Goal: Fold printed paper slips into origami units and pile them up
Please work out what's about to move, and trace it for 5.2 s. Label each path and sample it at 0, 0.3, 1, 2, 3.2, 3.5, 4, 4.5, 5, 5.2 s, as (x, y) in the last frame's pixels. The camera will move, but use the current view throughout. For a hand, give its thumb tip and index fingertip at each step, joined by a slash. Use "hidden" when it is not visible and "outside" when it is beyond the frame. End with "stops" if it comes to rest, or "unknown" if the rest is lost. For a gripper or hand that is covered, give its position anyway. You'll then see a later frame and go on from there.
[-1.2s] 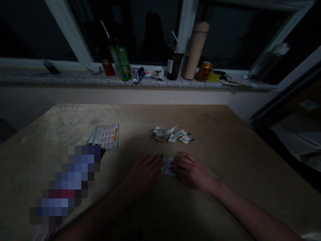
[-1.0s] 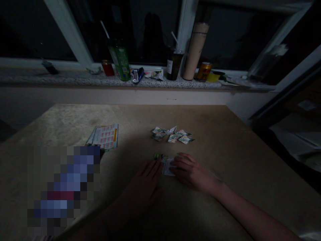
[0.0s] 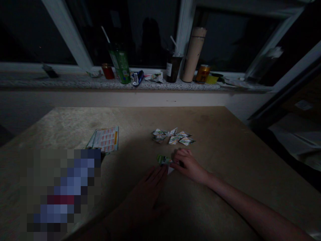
left hand: (166, 206)/(171, 173) (166, 205)/(172, 172) (166, 205)/(171, 172) (167, 203)/(173, 174) (170, 207)/(173, 174) (171, 209)/(174, 175) (171, 213)/(173, 174) unknown
right hand: (171, 165)/(177, 166) (171, 165)/(175, 166) (171, 162)/(172, 164) (172, 164)/(171, 163) (179, 174)/(175, 172) (176, 169)/(184, 167) (176, 169)/(181, 165) (177, 168)/(183, 165) stops

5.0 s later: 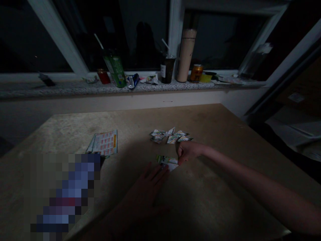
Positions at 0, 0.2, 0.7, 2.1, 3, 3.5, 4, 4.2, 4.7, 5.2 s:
folded green and white printed paper slip: (169, 162) (168, 162) (168, 163) (165, 167) (168, 169) (168, 169) (168, 170) (167, 169) (168, 169) (170, 164)
left hand: (169, 209)/(172, 172) (163, 202)/(171, 176) (164, 199)/(170, 175) (158, 188)/(165, 168) (165, 181)/(169, 169) (167, 177)/(169, 172) (167, 183)/(168, 170) (168, 177)/(167, 169) (168, 173)/(166, 170) (168, 170)/(166, 168)
right hand: (178, 165)/(183, 163) (178, 165)/(183, 163) (178, 165)/(183, 163) (177, 169)/(170, 166) (174, 179)/(171, 176) (175, 178)/(172, 176) (174, 174)/(173, 173) (173, 171)/(172, 172) (172, 171)/(173, 170) (175, 168)/(180, 170)

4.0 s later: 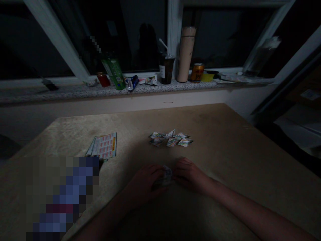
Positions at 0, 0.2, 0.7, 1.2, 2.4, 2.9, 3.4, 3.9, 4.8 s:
left hand: (165, 190)/(167, 175) (167, 183)/(166, 174) (167, 178)/(165, 174) (166, 175)/(164, 173) (166, 176)/(166, 190) (166, 179)/(165, 194) (167, 181)/(163, 193) (166, 178)/(162, 198) (164, 176)/(161, 194)
right hand: (173, 179)/(172, 179) (172, 177)/(171, 177) (171, 176)/(172, 176) (173, 174)/(179, 176) (171, 177)/(172, 183) (172, 179)/(171, 187) (170, 179)/(172, 183) (169, 179)/(174, 184) (170, 177)/(172, 181)

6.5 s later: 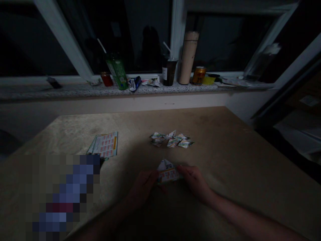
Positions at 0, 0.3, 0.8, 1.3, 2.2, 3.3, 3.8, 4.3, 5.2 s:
folded green and white printed paper slip: (168, 172) (168, 174) (170, 173) (171, 174) (168, 169) (163, 171) (161, 171) (160, 172) (161, 174)
left hand: (158, 170)/(165, 189) (160, 171)/(165, 188) (164, 176)/(164, 198) (160, 172)/(167, 197) (156, 167)/(161, 190) (167, 176)/(167, 178) (164, 172)/(164, 175) (166, 178)/(164, 183) (170, 178)/(167, 192)
right hand: (178, 167)/(173, 179) (173, 173)/(173, 182) (170, 177)/(172, 182) (171, 176)/(172, 182) (178, 166)/(179, 178) (176, 183)/(170, 180) (175, 186)/(171, 182) (172, 184)/(170, 181) (174, 173)/(173, 186)

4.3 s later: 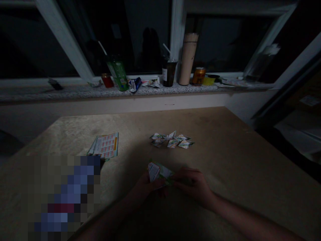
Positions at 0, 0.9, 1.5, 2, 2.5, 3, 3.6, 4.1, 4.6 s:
folded green and white printed paper slip: (160, 173) (162, 175) (164, 176) (170, 178) (173, 176) (174, 176) (177, 176) (177, 174) (175, 177)
left hand: (166, 179)/(165, 184) (171, 178)/(168, 193) (173, 182)/(171, 197) (172, 179)/(172, 191) (165, 172)/(166, 194) (168, 174)/(166, 197) (167, 173)/(166, 198) (168, 176)/(163, 196) (169, 195)/(175, 200)
right hand: (172, 185)/(171, 181) (174, 173)/(173, 186) (173, 172)/(173, 191) (177, 167)/(175, 182) (177, 166)/(176, 180) (182, 162)/(181, 178) (173, 178)/(168, 178) (171, 179)/(170, 182) (171, 185)/(169, 188)

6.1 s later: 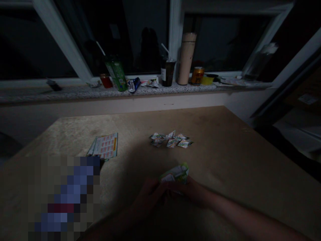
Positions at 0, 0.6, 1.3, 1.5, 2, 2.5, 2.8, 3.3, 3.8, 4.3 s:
folded green and white printed paper slip: (175, 176) (176, 179) (176, 179) (176, 179) (175, 180) (168, 177) (167, 179) (167, 181) (168, 186) (169, 189)
left hand: (169, 180)/(169, 202) (167, 179)/(161, 200) (168, 180)/(164, 199) (167, 182)/(162, 198) (165, 178)/(159, 193) (160, 172)/(155, 192) (158, 174)/(162, 188) (162, 174)/(165, 183) (164, 178)/(161, 188) (165, 181)/(162, 198)
right hand: (169, 184)/(169, 190) (168, 191)/(168, 195) (168, 192)/(167, 194) (166, 193)/(165, 194) (166, 203)/(160, 194) (177, 174)/(174, 176) (174, 176)/(172, 180) (174, 180)/(169, 185) (173, 183)/(164, 180) (172, 185)/(163, 181)

